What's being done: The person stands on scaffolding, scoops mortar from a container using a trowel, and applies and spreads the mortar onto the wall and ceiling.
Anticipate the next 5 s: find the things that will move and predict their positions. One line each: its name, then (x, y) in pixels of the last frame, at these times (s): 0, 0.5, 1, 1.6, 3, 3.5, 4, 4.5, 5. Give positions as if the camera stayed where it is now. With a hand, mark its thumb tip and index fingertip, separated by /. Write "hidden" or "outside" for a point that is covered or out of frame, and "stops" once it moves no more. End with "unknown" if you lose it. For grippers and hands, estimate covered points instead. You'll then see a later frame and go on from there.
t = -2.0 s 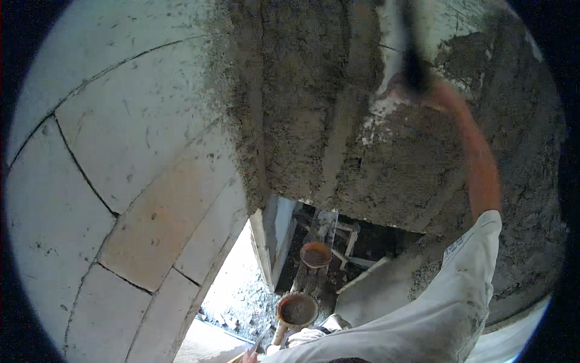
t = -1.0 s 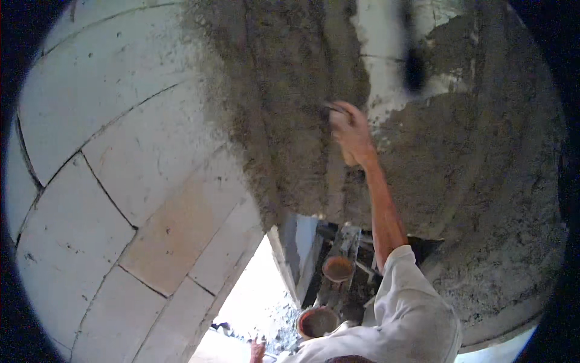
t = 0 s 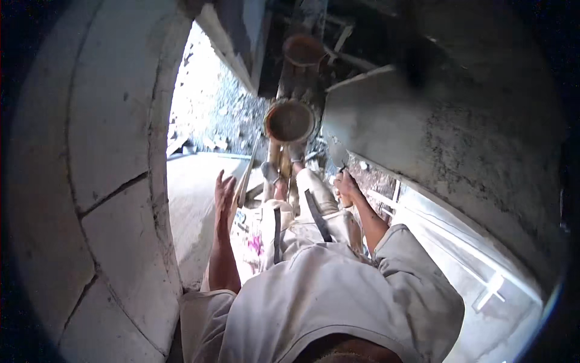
steel trowel with wooden handle: (339, 162) (306, 117) (309, 126) (289, 135) hidden hidden (80, 57) (343, 153) (328, 159)
left hand: (234, 177)/(222, 169) (281, 217)/(268, 207) (272, 213)/(266, 208) (269, 213)/(262, 209) unknown
right hand: (334, 179)/(339, 173) (300, 119)/(304, 117) (321, 133)/(323, 132) (292, 146)/(295, 143) unknown

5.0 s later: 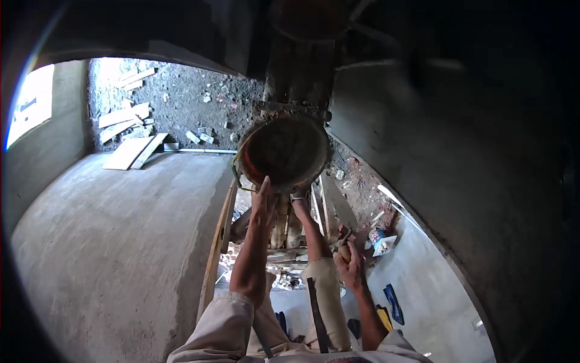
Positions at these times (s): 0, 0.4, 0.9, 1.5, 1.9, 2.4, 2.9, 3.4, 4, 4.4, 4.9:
steel trowel with wooden handle: (339, 216) (341, 227) (340, 223) (311, 295) outside outside hidden hidden outside outside outside
orange mortar bucket: (284, 153) (283, 133) (271, 156) outside hidden outside outside outside hidden hidden hidden
left hand: (267, 177)/(268, 172) (258, 151)/(258, 151) (249, 173)/(250, 169) outside outside outside/(147, 354) (138, 341)/(148, 333) (141, 356)/(138, 338) unknown
right hand: (336, 254)/(348, 240) (337, 268)/(349, 253) (338, 259)/(349, 241) (334, 305)/(329, 291) outside outside unknown

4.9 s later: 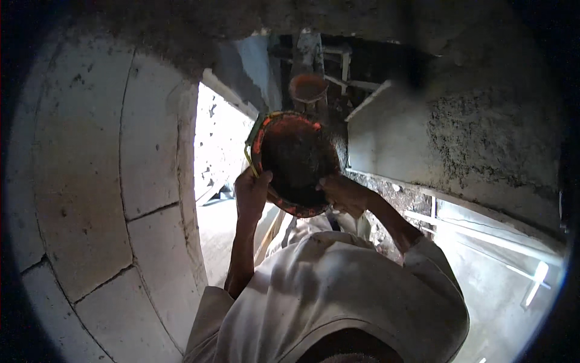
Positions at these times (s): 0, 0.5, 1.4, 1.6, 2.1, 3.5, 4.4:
steel trowel with wooden handle: (310, 174) (496, 100) (256, 53) (307, 130) (305, 182) hidden (339, 169)
orange mortar bucket: (293, 163) (298, 162) (287, 156) (277, 171) (283, 175) (289, 145) (269, 174)
left hand: (271, 171)/(272, 172) (272, 161)/(270, 165) (272, 151)/(269, 157) (268, 164)/(263, 170) (261, 179)/(263, 179) (265, 159)/(263, 157) (245, 178)/(242, 187)
right hand: (325, 178)/(321, 188) (494, 159)/(466, 127) (261, 112)/(270, 82) (326, 151)/(324, 138) (318, 181)/(316, 179) unknown

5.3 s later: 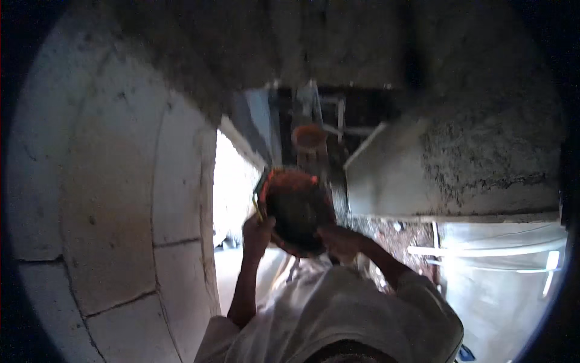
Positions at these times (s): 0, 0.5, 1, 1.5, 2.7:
steel trowel with wooden handle: (308, 223) (503, 103) hidden (337, 174) (312, 239)
orange mortar bucket: (295, 211) (291, 203) (291, 183) (287, 195) (305, 218)
left hand: (272, 216)/(272, 216) (267, 199)/(267, 198) (268, 181)/(268, 180) (270, 194)/(266, 197) (288, 215)/(282, 216)
right hand: (323, 227)/(317, 235) (497, 164)/(468, 132) unknown

